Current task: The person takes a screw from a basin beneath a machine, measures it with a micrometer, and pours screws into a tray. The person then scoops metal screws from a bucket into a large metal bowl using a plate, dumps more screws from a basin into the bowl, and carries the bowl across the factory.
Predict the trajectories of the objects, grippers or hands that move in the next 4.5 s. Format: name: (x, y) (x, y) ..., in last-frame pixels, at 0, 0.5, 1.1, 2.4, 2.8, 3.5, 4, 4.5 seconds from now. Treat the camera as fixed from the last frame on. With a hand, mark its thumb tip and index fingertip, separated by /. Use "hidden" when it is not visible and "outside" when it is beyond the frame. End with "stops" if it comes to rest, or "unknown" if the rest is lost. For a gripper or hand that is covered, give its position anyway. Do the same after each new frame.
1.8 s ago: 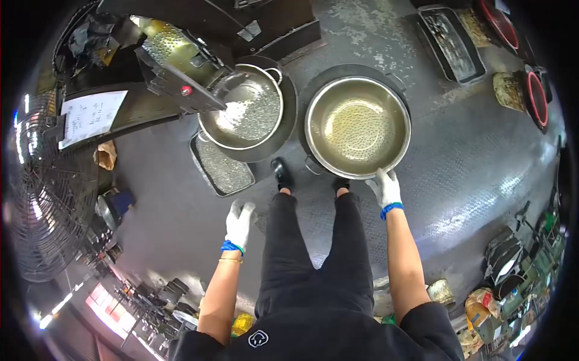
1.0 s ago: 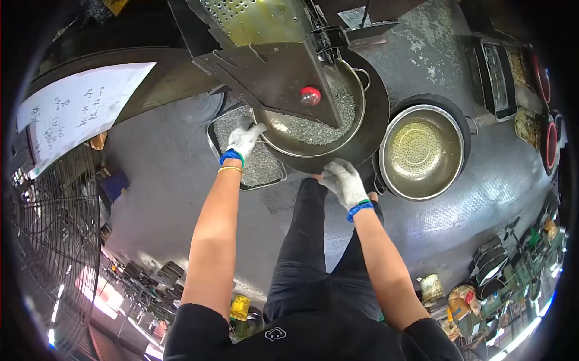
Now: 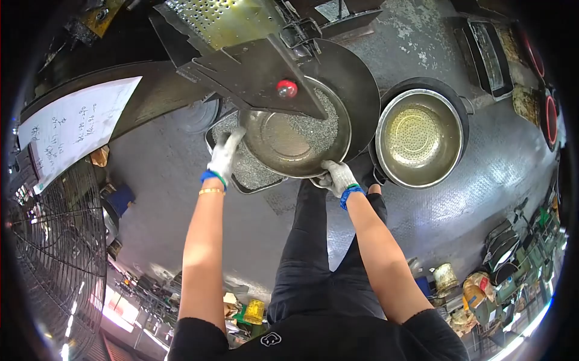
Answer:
steel basin with two loop handles: (294, 128) (307, 153) (412, 222) (471, 204) (425, 200) (308, 124) (319, 116) (319, 116)
left hand: (239, 132)/(233, 133) (258, 177)/(252, 152) (359, 246)/(348, 210) (499, 216)/(513, 194) (385, 220)/(373, 190) (303, 173)/(310, 172) (330, 222)/(325, 216) (465, 233)/(455, 217)
right hand: (323, 162)/(322, 166) (342, 175)/(340, 173) (409, 235)/(418, 218) (435, 233)/(429, 227) (432, 223)/(441, 208) (410, 220)/(409, 204) (455, 263)/(458, 251) (471, 274)/(470, 267)

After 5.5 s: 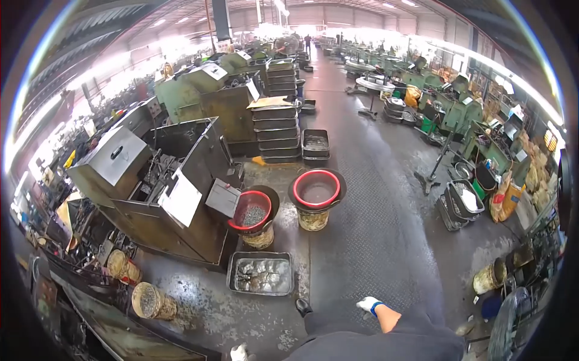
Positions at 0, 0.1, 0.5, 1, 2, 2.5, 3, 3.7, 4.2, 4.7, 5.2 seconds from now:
small dented steel bowl: hidden hidden hidden hidden (38, 269) (38, 269) (38, 269) (32, 260) (28, 249) (29, 251) (71, 269)

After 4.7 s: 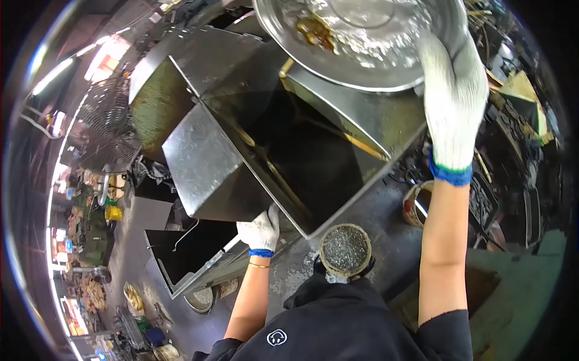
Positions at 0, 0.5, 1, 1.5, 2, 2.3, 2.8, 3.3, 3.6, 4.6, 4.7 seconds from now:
small dented steel bowl: (360, 20) (370, 228) (365, 257) (355, 247) (353, 243) (347, 251) (346, 251) (352, 259) (357, 268) outside (103, 307)
left hand: (271, 209)/(261, 201) (283, 214)/(268, 200) (335, 257)/(339, 241) (347, 242)/(362, 236) (348, 235)/(359, 233) (344, 242)/(349, 243) (334, 249)/(336, 242) (327, 277)/(326, 270) (335, 282)/(337, 279) (280, 359)/(345, 336) (292, 295)/(339, 277)
right hand: (420, 26)/(435, 9) (518, 177)/(514, 170) (372, 274)/(383, 264) (363, 253)/(367, 244) (361, 249)/(363, 242) (355, 258)/(356, 251) (357, 258)/(356, 256) (361, 271)/(360, 268) (362, 282)/(362, 281) unknown

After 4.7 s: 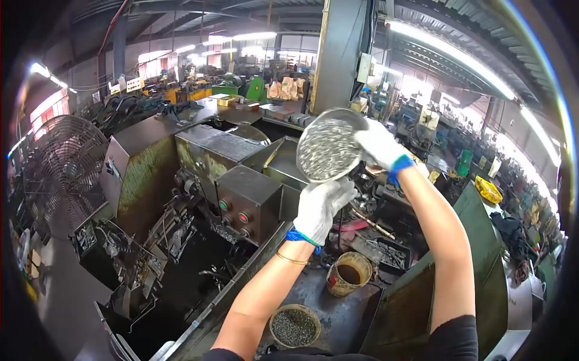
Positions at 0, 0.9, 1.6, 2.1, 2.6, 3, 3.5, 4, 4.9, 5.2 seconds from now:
small dented steel bowl: (332, 146) (373, 253) (304, 319) (305, 316) (303, 324) (298, 328) (314, 319) (325, 315) (356, 158) (289, 165)
left hand: (336, 185)/(342, 179) (314, 307)/(312, 303) (295, 325)/(296, 310) (296, 316)/(303, 308) (298, 319)/(304, 318) (295, 315)/(298, 311) (297, 336)/(293, 335) (314, 331)/(316, 331) (284, 286)/(277, 267) (210, 298)/(197, 286)
right hand: (357, 137)/(349, 131) (380, 269)/(377, 267) (312, 321)/(312, 314) (311, 317)/(311, 312) (311, 328)/(311, 323) (308, 331)/(306, 331) (326, 323)/(322, 322) (336, 325)/(333, 325) (390, 160)/(389, 165) (306, 142)/(292, 129)

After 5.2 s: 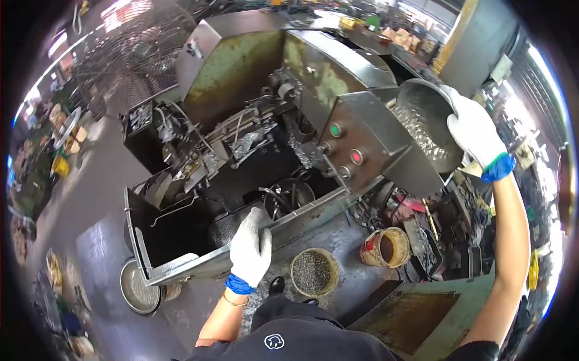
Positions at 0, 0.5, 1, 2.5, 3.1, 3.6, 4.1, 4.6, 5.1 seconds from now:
small dented steel bowl: (429, 125) (513, 155) (361, 292) (313, 275) (326, 275) (345, 285) (430, 266) (467, 134) (421, 133)
left hand: (265, 231)/(257, 211) (308, 241)/(309, 225) (342, 273)/(343, 258) (312, 266)/(315, 268) (312, 277)/(310, 273) (325, 294)/(326, 294) (378, 289)/(384, 275) (252, 247)/(247, 231) (223, 279)/(215, 265)
right hand: (459, 114)/(448, 89) (522, 192)/(520, 187) (356, 307)/(354, 306) (323, 281)/(321, 277) (338, 285)/(335, 280) (353, 299)/(353, 299) (435, 290)/(436, 278) (493, 155)/(491, 155) (462, 133)/(469, 117)

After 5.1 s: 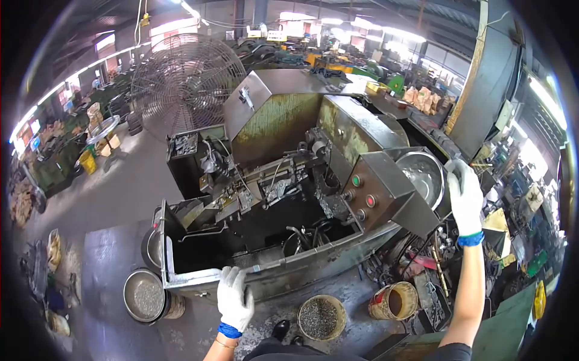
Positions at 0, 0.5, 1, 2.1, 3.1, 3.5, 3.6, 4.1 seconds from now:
left hand: (246, 290)/(244, 275) (217, 342)/(214, 337) outside outside outside (97, 351)/(98, 352) (81, 326)/(82, 327) (69, 286)/(70, 287)
right hand: (452, 178)/(457, 165) (389, 282)/(384, 272) (220, 300)/(211, 294) (107, 310)/(106, 305) (77, 301)/(79, 296) (120, 284)/(124, 284) (116, 277)/(121, 277) (99, 264)/(105, 268)

